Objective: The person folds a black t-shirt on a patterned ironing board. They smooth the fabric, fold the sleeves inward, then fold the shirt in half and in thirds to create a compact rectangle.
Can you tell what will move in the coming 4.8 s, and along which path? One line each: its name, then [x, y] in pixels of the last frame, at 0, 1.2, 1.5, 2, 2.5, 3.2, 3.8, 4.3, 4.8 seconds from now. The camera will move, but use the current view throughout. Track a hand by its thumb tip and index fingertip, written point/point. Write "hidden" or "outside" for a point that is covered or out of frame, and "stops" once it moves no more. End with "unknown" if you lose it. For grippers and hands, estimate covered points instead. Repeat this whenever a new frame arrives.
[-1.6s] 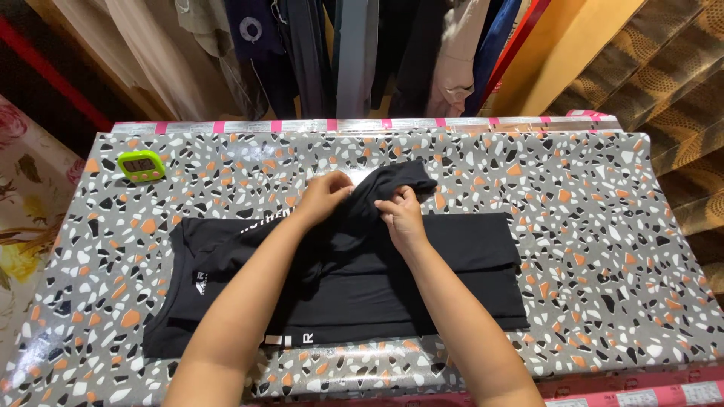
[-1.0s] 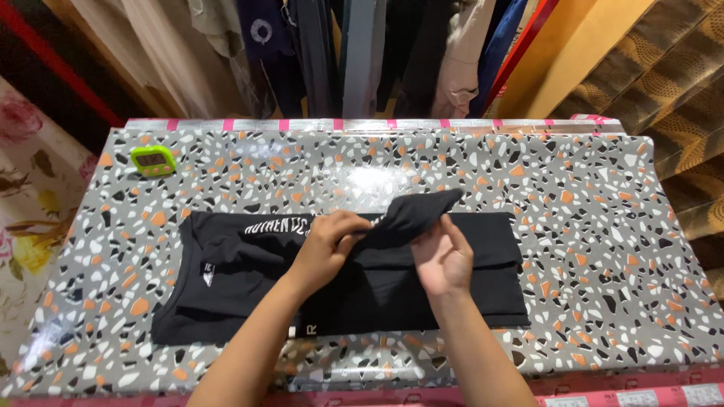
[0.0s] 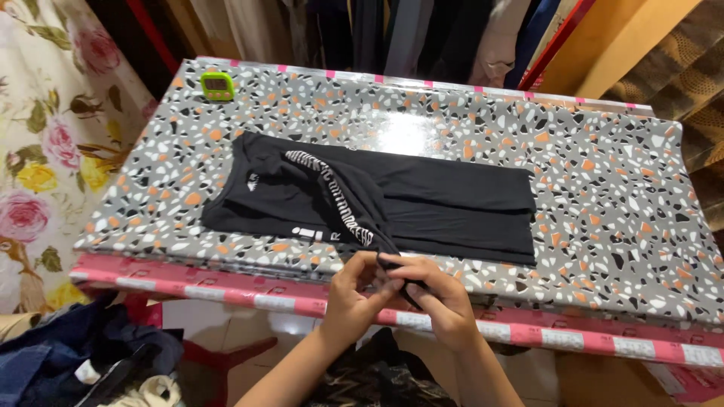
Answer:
black long-sleeved shirt: [368, 200] [344, 238] [344, 234] [337, 260] [347, 261] [351, 265] [352, 233] [351, 227] [344, 220]
left hand: [395, 284]/[387, 265] [362, 386]/[355, 379] outside/[347, 402] outside outside [359, 371]/[362, 366] [307, 290]/[308, 287] [310, 266]/[299, 271] [280, 269]/[283, 267]
right hand: [410, 291]/[391, 278] [377, 382]/[390, 358] [396, 363]/[393, 339] outside/[427, 392] outside outside outside/[389, 406] [394, 356]/[373, 346] [388, 340]/[373, 332]

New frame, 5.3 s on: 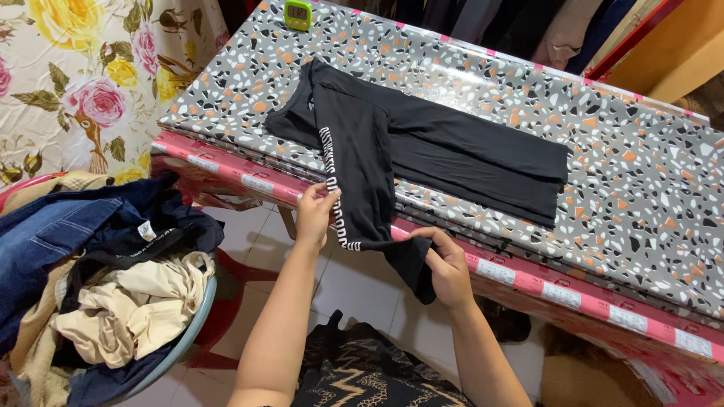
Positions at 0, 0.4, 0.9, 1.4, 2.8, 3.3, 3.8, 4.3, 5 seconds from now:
black long-sleeved shirt: [396, 145] [399, 147] [413, 150] [431, 135] [425, 136] [424, 141] [410, 139] stops
left hand: [342, 192]/[331, 184] [330, 229]/[345, 219] [365, 205]/[369, 201] [412, 146]/[415, 141] [380, 102]/[369, 106] [360, 86]/[354, 95] [375, 67]/[374, 72] [380, 62]/[377, 66] [337, 101]/[342, 96]
right hand: [413, 250]/[403, 238] [441, 256]/[430, 226] [470, 225]/[479, 207] [554, 160]/[562, 150] [446, 147]/[443, 151] [419, 156]/[420, 165] [417, 132]/[420, 138] [397, 138]/[399, 146] [397, 157]/[401, 169]

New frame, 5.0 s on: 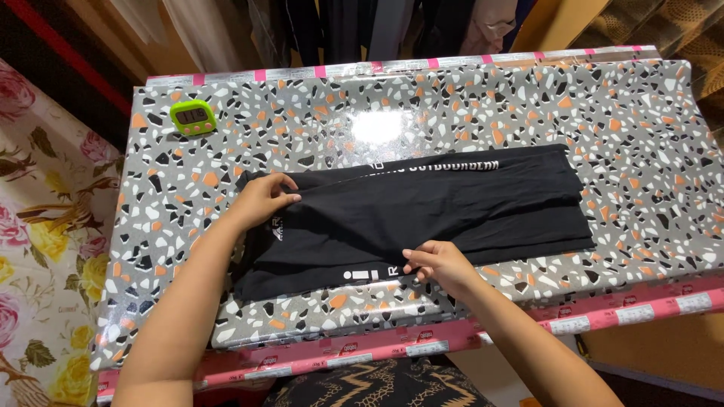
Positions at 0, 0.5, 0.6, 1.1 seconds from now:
left hand: [294, 203]/[295, 191] [279, 219]/[285, 191] [278, 216]/[282, 190] [278, 218]/[279, 195]
right hand: [406, 252]/[414, 258] [390, 271]/[399, 264] [385, 263]/[388, 251] [408, 255]/[411, 257]

